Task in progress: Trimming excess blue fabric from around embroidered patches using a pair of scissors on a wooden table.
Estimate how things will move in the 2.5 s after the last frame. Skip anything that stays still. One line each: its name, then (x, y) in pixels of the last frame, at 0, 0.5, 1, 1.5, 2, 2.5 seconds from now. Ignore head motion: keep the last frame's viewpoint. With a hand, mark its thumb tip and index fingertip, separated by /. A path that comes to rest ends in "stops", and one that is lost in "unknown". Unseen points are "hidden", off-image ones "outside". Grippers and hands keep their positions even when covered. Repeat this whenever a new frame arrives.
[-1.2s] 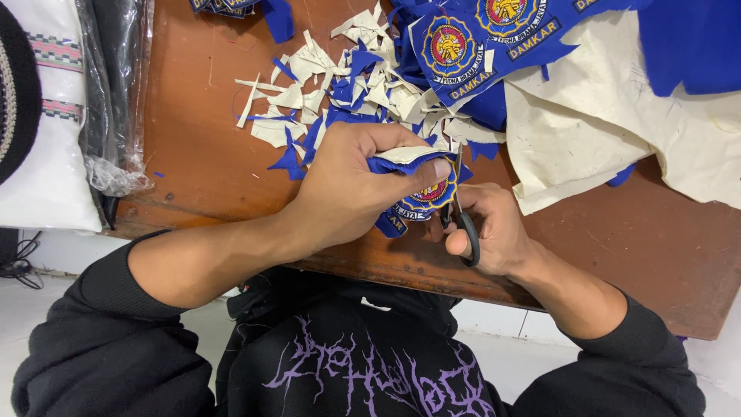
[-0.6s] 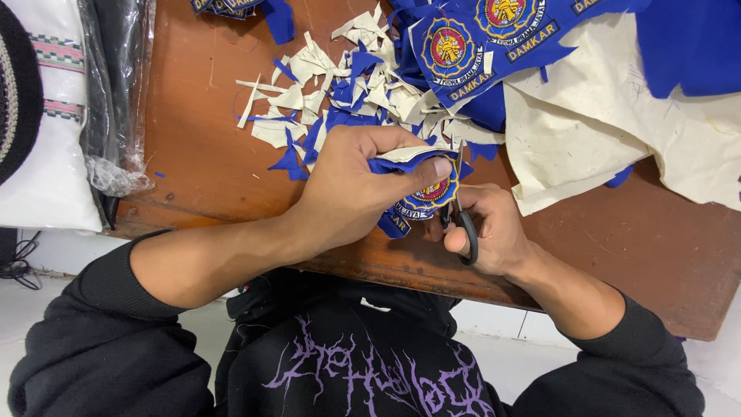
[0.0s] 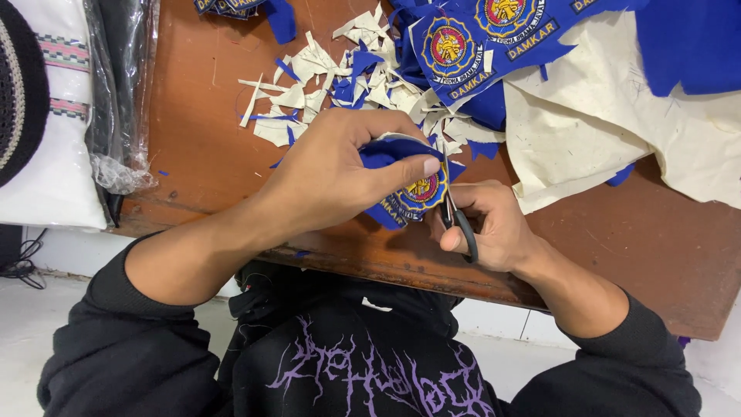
blue embroidered DAMKAR patch: (415, 185) (421, 194) (411, 204) (413, 204) stops
black-handled scissors: (450, 205) (455, 204) (463, 217) stops
left hand: (436, 163)/(427, 168) (441, 162)/(437, 162) (442, 175)/(432, 182) (441, 175)/(429, 181) (443, 172)/(431, 177) (444, 169)/(423, 179)
right hand: (444, 241)/(450, 240) (456, 237)/(448, 234) (475, 256)/(459, 240) (462, 256)/(442, 238) (461, 257)/(443, 232) (456, 252)/(449, 231)

